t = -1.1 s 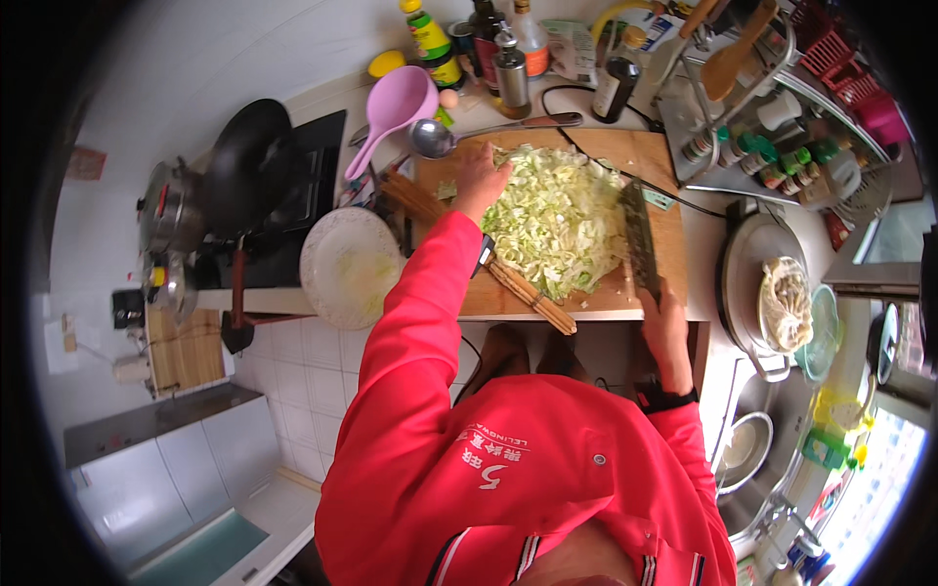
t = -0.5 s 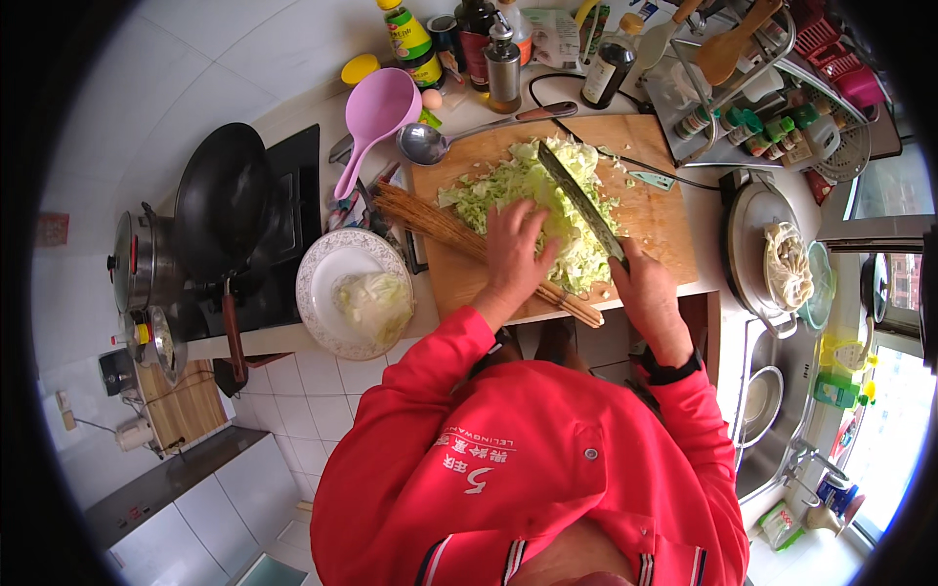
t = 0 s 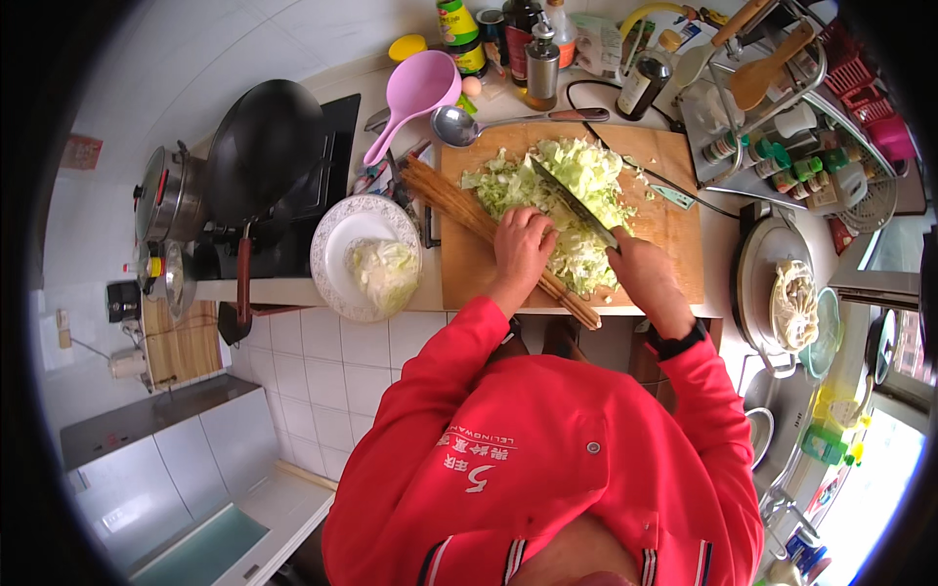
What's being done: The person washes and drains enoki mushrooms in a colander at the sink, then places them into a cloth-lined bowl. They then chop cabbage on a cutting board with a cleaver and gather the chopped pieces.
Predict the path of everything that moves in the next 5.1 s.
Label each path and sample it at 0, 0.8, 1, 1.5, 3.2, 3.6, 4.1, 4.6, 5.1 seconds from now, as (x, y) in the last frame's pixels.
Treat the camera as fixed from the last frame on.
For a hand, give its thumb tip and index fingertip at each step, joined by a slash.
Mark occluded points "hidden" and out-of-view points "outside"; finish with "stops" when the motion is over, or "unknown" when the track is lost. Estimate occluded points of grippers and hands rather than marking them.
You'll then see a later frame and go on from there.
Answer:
steel cleaver: (573, 202) (626, 204) (657, 202) (651, 199) (577, 199) (553, 212) (578, 204) (581, 210) (580, 198)
left hand: (551, 234)/(548, 226) (515, 194)/(498, 178) (521, 168)/(492, 154) (571, 160)/(543, 140) (545, 225)/(540, 219) (525, 231)/(517, 218) (534, 215)/(504, 191) stops
right hand: (611, 253)/(617, 244) (655, 261)/(661, 249) (671, 252)/(677, 245) (669, 249)/(676, 240) (610, 254)/(619, 244) (591, 271)/(598, 257) (617, 257)/(625, 243) (623, 254)/(629, 242) (615, 256)/(622, 246)

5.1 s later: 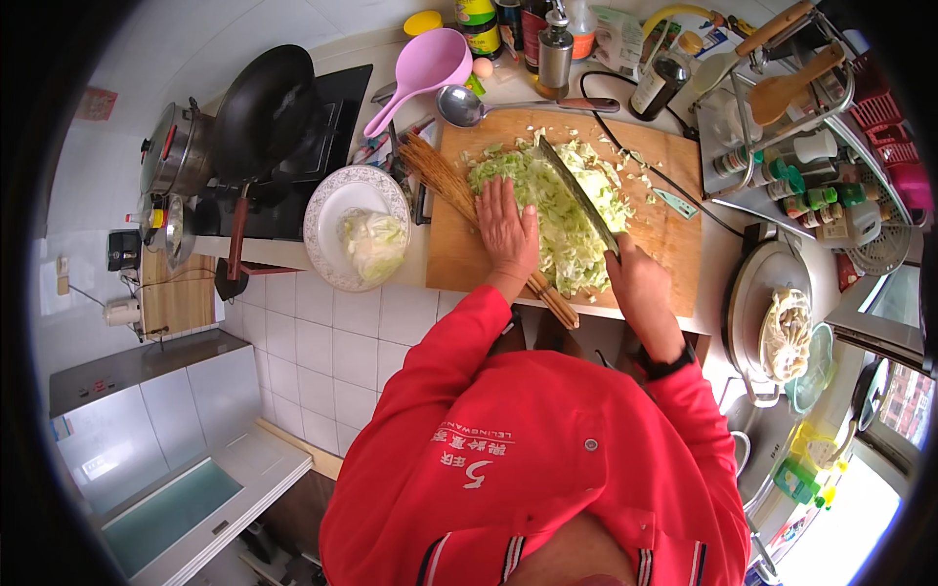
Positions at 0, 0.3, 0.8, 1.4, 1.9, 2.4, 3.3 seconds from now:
steel cleaver: (577, 192) (593, 179) (576, 193) (543, 217) (545, 211) (562, 194) (647, 188)
right hand: (606, 255)/(615, 247) (614, 242)/(625, 235) (603, 254)/(612, 244) (582, 276)/(589, 265) (581, 263)/(591, 255) (594, 252)/(605, 244) (666, 245)/(677, 238)

